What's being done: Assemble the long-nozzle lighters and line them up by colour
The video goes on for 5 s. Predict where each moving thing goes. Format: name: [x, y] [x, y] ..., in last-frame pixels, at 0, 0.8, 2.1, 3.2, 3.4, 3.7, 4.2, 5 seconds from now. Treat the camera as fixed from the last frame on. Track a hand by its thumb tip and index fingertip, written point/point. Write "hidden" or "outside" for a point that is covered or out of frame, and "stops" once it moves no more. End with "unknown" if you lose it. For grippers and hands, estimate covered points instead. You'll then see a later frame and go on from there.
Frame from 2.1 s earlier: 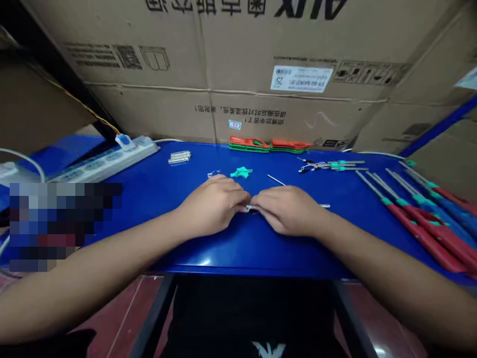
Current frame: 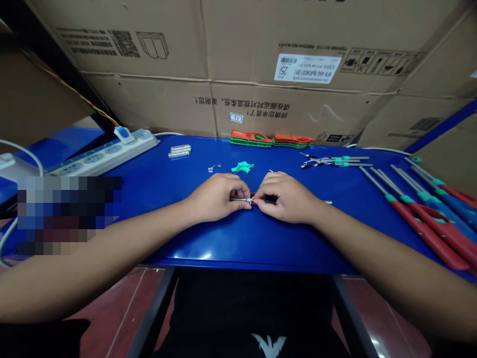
left hand: [252, 208]/[250, 200] [252, 206]/[250, 202] [234, 186]/[232, 185] [245, 198]/[243, 199] [245, 203]/[244, 199] [246, 199]/[246, 199] [247, 194]/[245, 193] [249, 196]/[256, 184]
right hand: [257, 202]/[258, 205] [257, 202]/[256, 206] [256, 195]/[250, 198] [254, 195]/[250, 196] [258, 198]/[249, 198] [261, 202]/[248, 201] [259, 197]/[262, 200] [256, 195]/[262, 200]

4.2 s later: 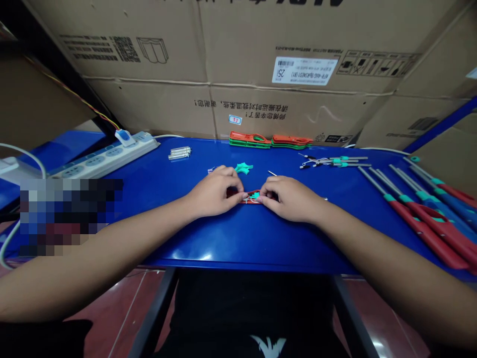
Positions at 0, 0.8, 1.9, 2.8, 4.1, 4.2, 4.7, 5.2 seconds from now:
orange long-nozzle lighter body: [255, 198] [254, 197] [261, 196] [262, 196] [265, 197] [266, 199] [270, 197] [270, 198]
left hand: [247, 195]/[244, 194] [248, 197]/[256, 185] [250, 192]/[255, 189] [235, 173]/[237, 168] [257, 200]/[264, 189] [260, 207]/[269, 198] [259, 205]/[274, 199] [259, 206]/[274, 199]
right hand: [259, 198]/[262, 201] [256, 196]/[262, 201] [277, 194]/[273, 196] [296, 145]/[296, 142] [281, 202]/[273, 198] [280, 199]/[273, 200] stops

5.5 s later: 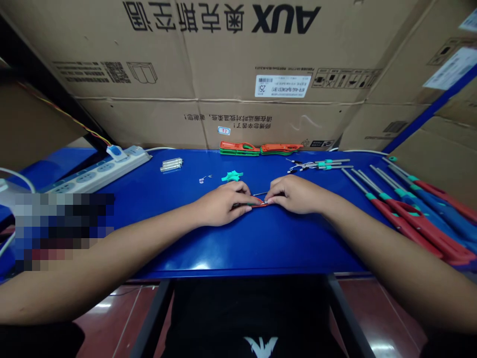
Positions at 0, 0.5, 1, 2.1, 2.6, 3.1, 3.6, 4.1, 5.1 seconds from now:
orange long-nozzle lighter body: [259, 204] [260, 202] [259, 203] [250, 203] [246, 204] [250, 204] [249, 205] [253, 205] [247, 207]
orange handle cover shell: [281, 147] [281, 147] [281, 147] [269, 144] [240, 191] [240, 201] [240, 202] [244, 203] [241, 208]
left hand: [250, 208]/[264, 204] [250, 208]/[264, 203] [250, 209]/[264, 204] [239, 183]/[240, 153] [231, 197]/[224, 193] [234, 202]/[233, 199] [236, 204]/[235, 203] [235, 209]/[232, 204] [245, 209]/[236, 213]
right hand: [268, 200]/[265, 206] [267, 200]/[264, 203] [267, 203]/[265, 206] [284, 139]/[278, 139] [250, 205]/[240, 185] [247, 213]/[240, 196] [245, 211]/[240, 199] [282, 196]/[280, 191] [260, 210]/[258, 208]

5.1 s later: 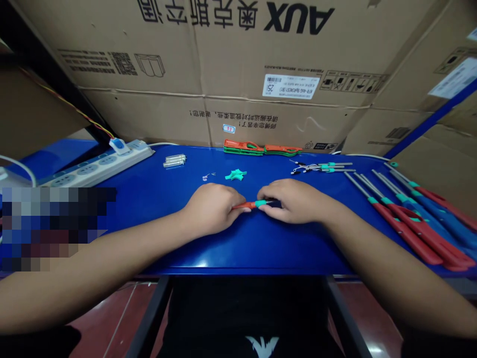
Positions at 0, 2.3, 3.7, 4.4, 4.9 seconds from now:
orange long-nozzle lighter body: [250, 206] hidden [246, 173] stops
orange handle cover shell: [244, 207] hidden [254, 189] stops
left hand: [249, 208]/[239, 212] [226, 149]/[224, 177] [249, 192]/[235, 198] [242, 176]/[233, 193] [239, 174]/[237, 191]

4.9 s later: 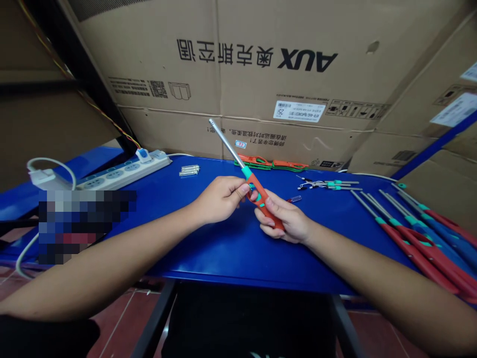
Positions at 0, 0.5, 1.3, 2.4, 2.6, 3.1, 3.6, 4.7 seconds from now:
orange long-nozzle lighter body: [256, 186] [250, 188] [252, 197] [250, 193] [250, 193] [263, 178] [296, 183] [242, 218]
orange handle cover shell: [265, 202] [259, 195] [260, 203] [259, 203] [259, 203] [271, 189] [308, 187] [253, 218]
tiny screw: hidden hidden hidden hidden hidden hidden [219, 184] [258, 196]
left hand: [252, 186]/[248, 202] [258, 186]/[250, 202] [255, 202]/[244, 213] [253, 182]/[241, 201] [254, 183]/[243, 202] [248, 181]/[234, 208] [218, 184]/[216, 184] [266, 194]/[255, 201]
right hand: [264, 199]/[252, 201] [260, 202]/[258, 181] [259, 212]/[257, 204] [253, 210]/[248, 192] [253, 210]/[249, 196] [266, 195]/[264, 185] [302, 195]/[295, 182] [261, 201]/[255, 200]

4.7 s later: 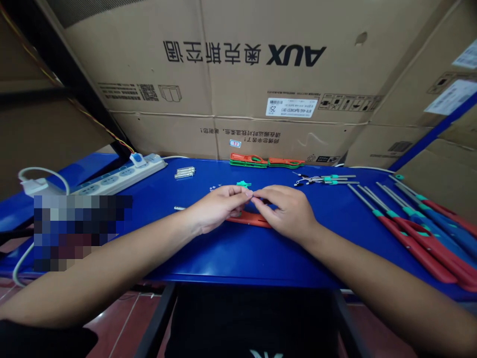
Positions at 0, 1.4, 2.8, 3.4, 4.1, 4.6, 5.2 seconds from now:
orange long-nozzle lighter body: [237, 218] [237, 218] [249, 219] stops
small screwdriver with translucent handle: [288, 198] [288, 198] [288, 198] [288, 198] [288, 198] [288, 198] [294, 190]
tiny screw: [253, 196] [264, 207] hidden hidden hidden hidden hidden
left hand: [259, 193]/[249, 201] [267, 207]/[267, 212] [265, 228]/[268, 219] [265, 228]/[268, 219] [262, 228]/[263, 220] stops
right hand: [256, 200]/[249, 199] [267, 210]/[266, 212] [274, 221]/[271, 223] [274, 222]/[264, 224] [294, 193]/[287, 190] [297, 194]/[296, 187] [295, 187]/[291, 178]

